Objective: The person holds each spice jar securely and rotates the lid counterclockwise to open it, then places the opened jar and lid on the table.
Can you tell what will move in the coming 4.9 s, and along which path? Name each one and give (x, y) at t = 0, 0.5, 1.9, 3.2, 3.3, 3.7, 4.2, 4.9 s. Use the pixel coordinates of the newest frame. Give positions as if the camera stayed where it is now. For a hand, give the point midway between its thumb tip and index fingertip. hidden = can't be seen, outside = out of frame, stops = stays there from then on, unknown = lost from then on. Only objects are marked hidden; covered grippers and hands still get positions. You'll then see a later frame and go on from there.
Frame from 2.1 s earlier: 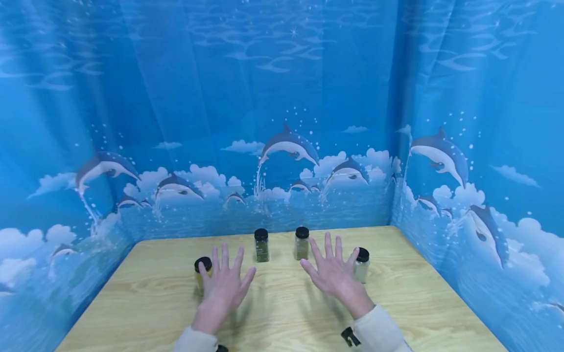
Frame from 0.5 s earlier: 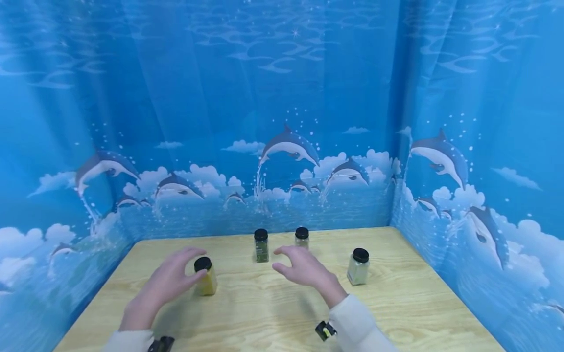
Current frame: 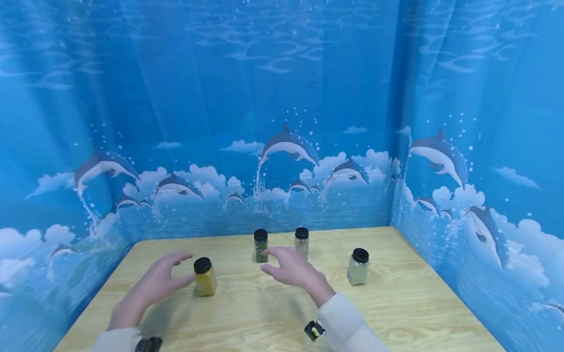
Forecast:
glass jar of yellow spice: (205, 283) (205, 283) (207, 284) (226, 294) (227, 294) (230, 297) (233, 298) (234, 300)
black lid of the yellow spice jar: (203, 265) (203, 265) (204, 268) (223, 278) (225, 277) (228, 279) stops
left hand: (193, 267) (193, 272) (207, 280) (228, 289) (229, 290) (232, 292) stops
right hand: (259, 261) (249, 264) (251, 266) (245, 272) unknown

